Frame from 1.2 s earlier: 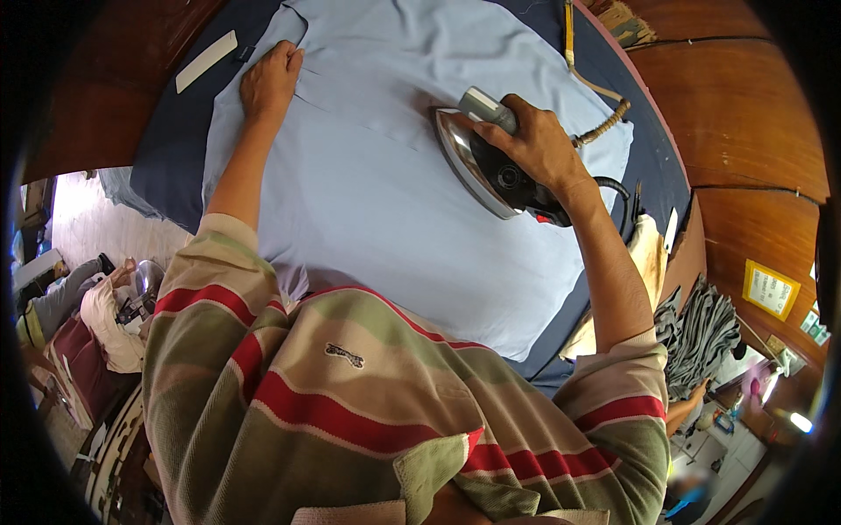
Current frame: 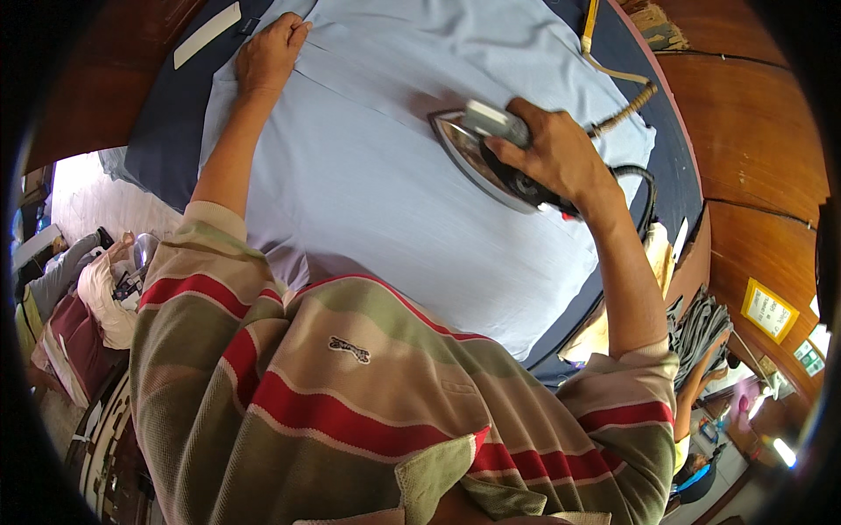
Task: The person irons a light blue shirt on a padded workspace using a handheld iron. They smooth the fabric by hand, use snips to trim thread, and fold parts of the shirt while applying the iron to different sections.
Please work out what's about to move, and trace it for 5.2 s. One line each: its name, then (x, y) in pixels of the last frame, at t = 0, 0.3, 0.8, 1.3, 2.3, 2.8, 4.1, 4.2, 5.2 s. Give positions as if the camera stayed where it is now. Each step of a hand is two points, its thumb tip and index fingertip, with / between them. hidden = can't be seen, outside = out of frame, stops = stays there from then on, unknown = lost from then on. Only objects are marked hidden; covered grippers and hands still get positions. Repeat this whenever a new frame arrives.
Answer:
steam iron with grey handle: (499, 160) (509, 169) (423, 88) (408, 94) (478, 154) (483, 176) (533, 202) (525, 193) (513, 183)
left hand: (310, 25)/(298, 28) (310, 24)/(297, 27) (312, 23)/(300, 28) (313, 21)/(301, 26) (311, 23)/(299, 29) (306, 25)/(293, 25) (297, 27)/(286, 29) (298, 27)/(287, 29) (357, 34)/(358, 22)
right hand: (491, 139)/(508, 123) (499, 153)/(519, 138) (381, 49)/(408, 38) (363, 65)/(392, 45) (467, 122)/(491, 110) (474, 169)/(494, 147) (537, 193)/(552, 179) (524, 178)/(539, 162) (513, 156)/(531, 149)

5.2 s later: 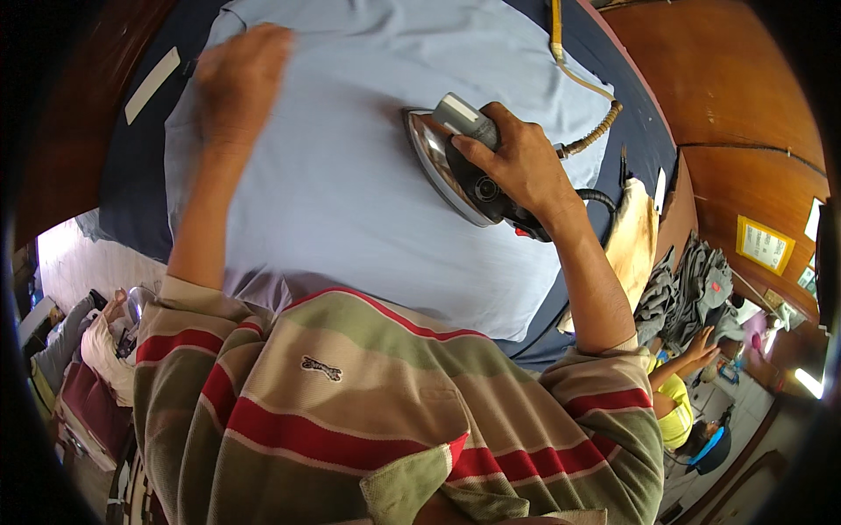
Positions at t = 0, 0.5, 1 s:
left hand: (289, 55)/(288, 43) (380, 137)/(391, 88) (383, 130)/(399, 89)
right hand: (462, 141)/(482, 130) (450, 148)/(474, 138) (472, 128)/(495, 130)

